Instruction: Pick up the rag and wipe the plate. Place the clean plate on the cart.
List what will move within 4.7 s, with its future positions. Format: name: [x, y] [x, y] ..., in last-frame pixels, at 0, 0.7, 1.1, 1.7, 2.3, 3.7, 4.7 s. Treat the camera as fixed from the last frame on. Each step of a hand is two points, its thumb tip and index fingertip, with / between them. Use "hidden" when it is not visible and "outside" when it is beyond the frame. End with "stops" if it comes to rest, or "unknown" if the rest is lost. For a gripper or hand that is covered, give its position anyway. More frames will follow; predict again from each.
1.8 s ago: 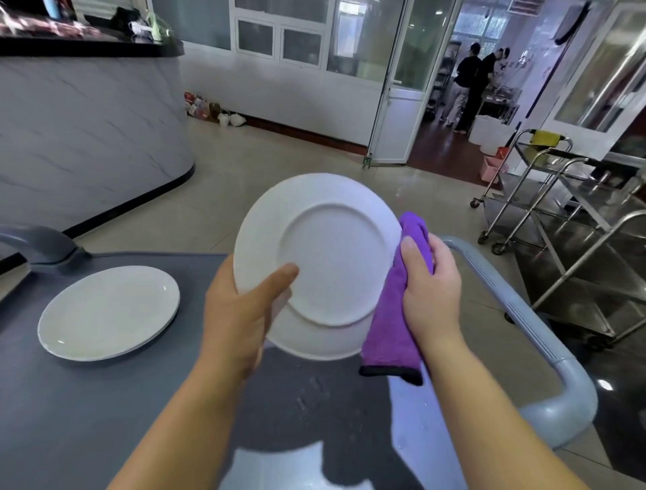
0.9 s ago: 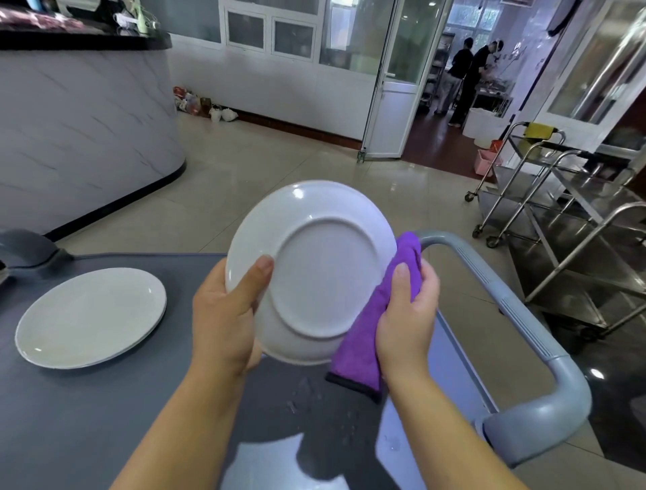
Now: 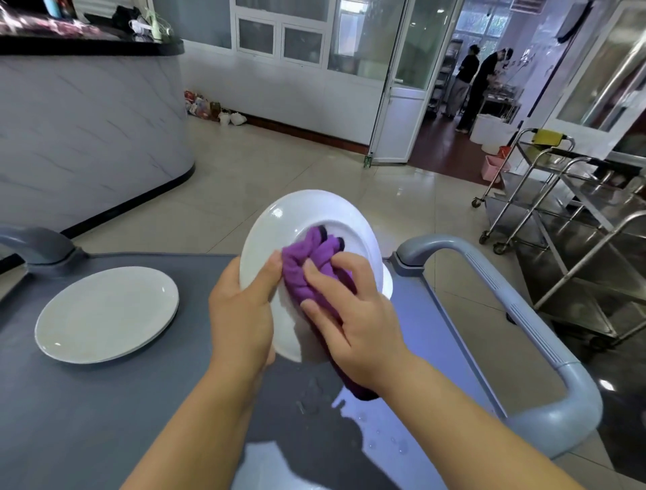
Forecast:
purple rag with black trim: [318, 275] [302, 289] [357, 298] [437, 347] [408, 356] [241, 361] [304, 374]
round white plate: [311, 275] [303, 277] [290, 270] [340, 274] [331, 276] [97, 323] [109, 312]
left hand: [277, 250]/[279, 250] [264, 250]/[269, 247] [263, 253]/[256, 249] [358, 296]/[353, 298] [287, 299]/[262, 301] [38, 358]/[42, 348] [184, 380]/[178, 375]
right hand: [309, 294]/[306, 261] [305, 311]/[288, 282] [351, 316]/[341, 288] [402, 255]/[380, 275] [394, 283]/[381, 277] [204, 338]/[206, 317] [267, 364]/[255, 342]

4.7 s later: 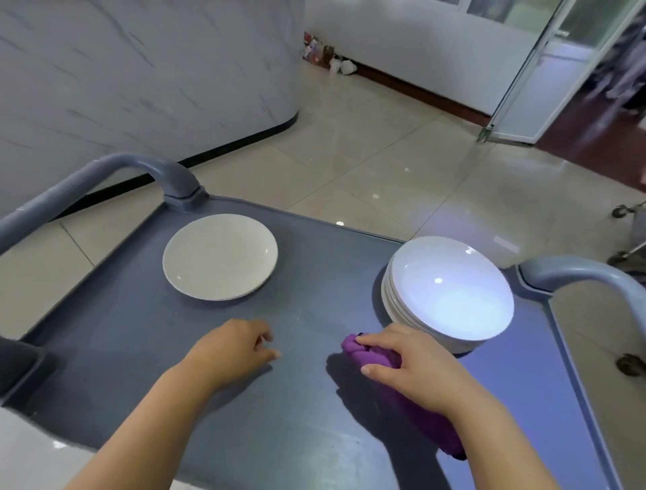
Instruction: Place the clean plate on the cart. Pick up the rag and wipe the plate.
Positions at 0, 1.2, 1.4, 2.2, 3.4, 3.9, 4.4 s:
purple rag with black trim: [399, 389] [564, 435] [565, 437] [574, 429] [607, 399] [619, 400] outside
round white plate: [451, 287] [435, 285] [430, 287] [419, 264] [480, 267] [490, 269] [448, 281]
left hand: [277, 346]/[271, 337] [428, 311]/[413, 314] [424, 311]/[417, 303] [419, 284]/[422, 252] [479, 267]/[505, 241] [508, 282]/[518, 249] [444, 277]/[461, 248]
right hand: [361, 364]/[351, 334] [535, 381]/[528, 353] [535, 382]/[527, 353] [541, 379]/[534, 349] [599, 370]/[599, 363] [635, 370]/[635, 355] outside

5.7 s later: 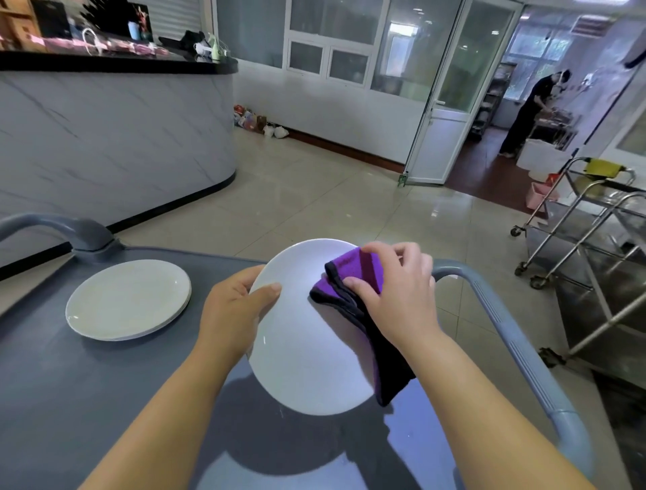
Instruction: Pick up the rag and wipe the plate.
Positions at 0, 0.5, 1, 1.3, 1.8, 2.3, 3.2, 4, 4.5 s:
purple rag with black trim: [365, 308] [367, 318] [371, 313] [386, 306] [393, 304] [386, 306] [396, 283] [388, 301] [356, 314]
round white plate: [321, 326] [324, 296] [336, 277] [339, 290] [350, 278] [354, 270] [353, 256] [358, 261] [342, 263]
left hand: [275, 284]/[287, 269] [272, 264]/[281, 251] [285, 253]/[290, 250] [306, 256]/[303, 248] [314, 255]/[311, 249] [315, 255]/[311, 247] [307, 227]/[307, 222] [314, 252]/[316, 249] [292, 245]/[294, 246]
right hand: [347, 276]/[363, 250] [370, 270]/[378, 284] [383, 270]/[385, 280] [381, 261]/[392, 262] [396, 259]/[403, 265] [399, 263]/[402, 274] [406, 236]/[414, 248] [408, 257]/[413, 270] [382, 275]/[384, 289]

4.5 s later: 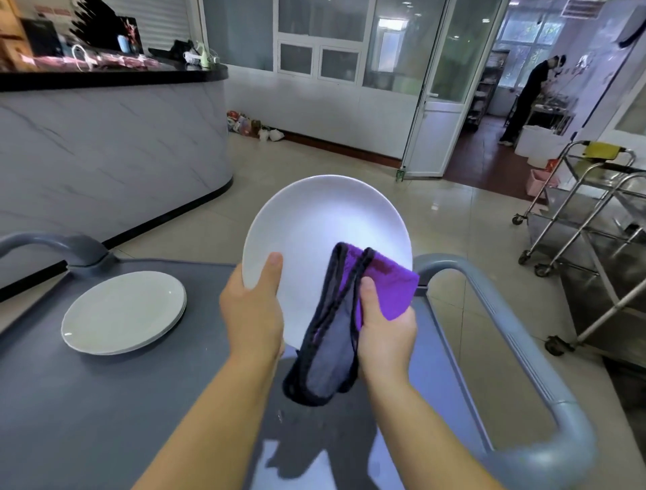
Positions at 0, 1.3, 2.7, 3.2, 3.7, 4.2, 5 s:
purple rag with black trim: [345, 315] [381, 294] [315, 267] [329, 294] [384, 288] [394, 306] [409, 302]
round white plate: [327, 265] [338, 258] [313, 267] [307, 278] [318, 278] [314, 305] [317, 323]
left hand: [275, 250]/[276, 251] [293, 248]/[293, 246] [264, 241]/[275, 250] [269, 256]/[271, 263] [301, 255]/[265, 233] [312, 304]/[257, 286] [316, 312]/[273, 296]
right hand: [369, 275]/[373, 288] [383, 247]/[396, 259] [333, 299]/[306, 272] [334, 329]/[319, 298] [357, 296]/[352, 265] [381, 277]/[370, 268] [379, 262]/[387, 264]

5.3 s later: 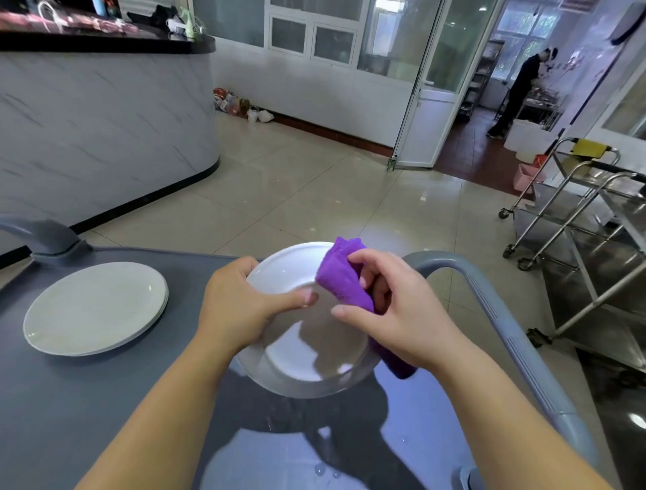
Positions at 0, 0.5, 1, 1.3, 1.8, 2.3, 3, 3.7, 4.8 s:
purple rag with black trim: [355, 288] [352, 283] [378, 330] [403, 320] [373, 328] [410, 298] [401, 315] [372, 323] [397, 317]
round white plate: [311, 319] [324, 317] [329, 283] [333, 290] [341, 254] [338, 248] [346, 258] [347, 245] [355, 260]
left hand: [316, 298]/[268, 291] [331, 302]/[275, 295] [314, 268]/[278, 269] [329, 288]/[297, 251] [325, 259]/[287, 240] [314, 242]/[278, 223] [319, 247]/[282, 229] [319, 241]/[288, 233] [329, 234]/[292, 227]
right hand: [334, 308]/[341, 271] [340, 255]/[354, 236] [408, 255]/[401, 292] [397, 231]/[414, 270] [426, 249]/[404, 280] [419, 202]/[425, 244] [436, 228]/[430, 269] [423, 241]/[409, 278] [446, 240]/[431, 278]

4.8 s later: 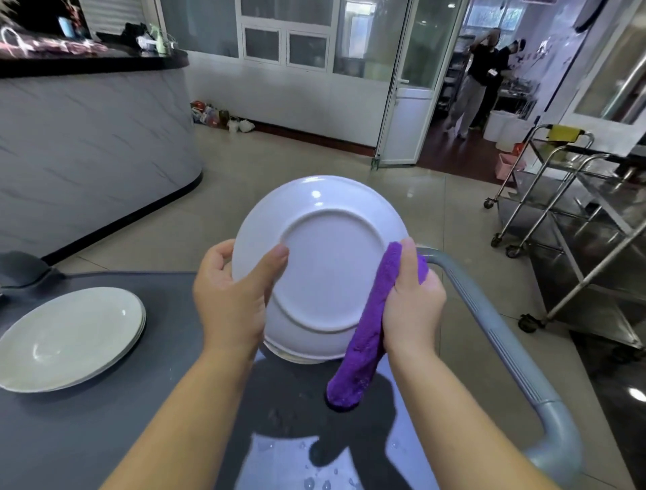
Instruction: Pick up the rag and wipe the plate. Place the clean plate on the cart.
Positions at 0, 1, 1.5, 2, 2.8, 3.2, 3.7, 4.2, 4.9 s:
purple rag with black trim: [370, 321] [386, 356] [385, 301] [322, 261] [359, 294] [339, 331] [397, 365] [387, 372] [301, 381]
round white plate: [321, 268] [304, 263] [301, 282] [297, 280] [294, 282] [288, 282] [329, 299] [332, 279] [157, 366]
left hand: [290, 244]/[253, 240] [270, 241]/[265, 254] [278, 263]/[270, 279] [267, 254]/[262, 273] [260, 250]/[261, 269] [265, 255]/[255, 274] [334, 326]/[293, 332] [274, 300]/[245, 286] [84, 413]/[92, 409]
right hand: [412, 239]/[401, 279] [380, 261]/[387, 301] [382, 272]/[401, 264] [325, 275]/[312, 251] [351, 269]/[344, 253] [334, 326]/[312, 315] [375, 257]/[352, 287] [388, 287]/[391, 303] [257, 319]/[282, 339]

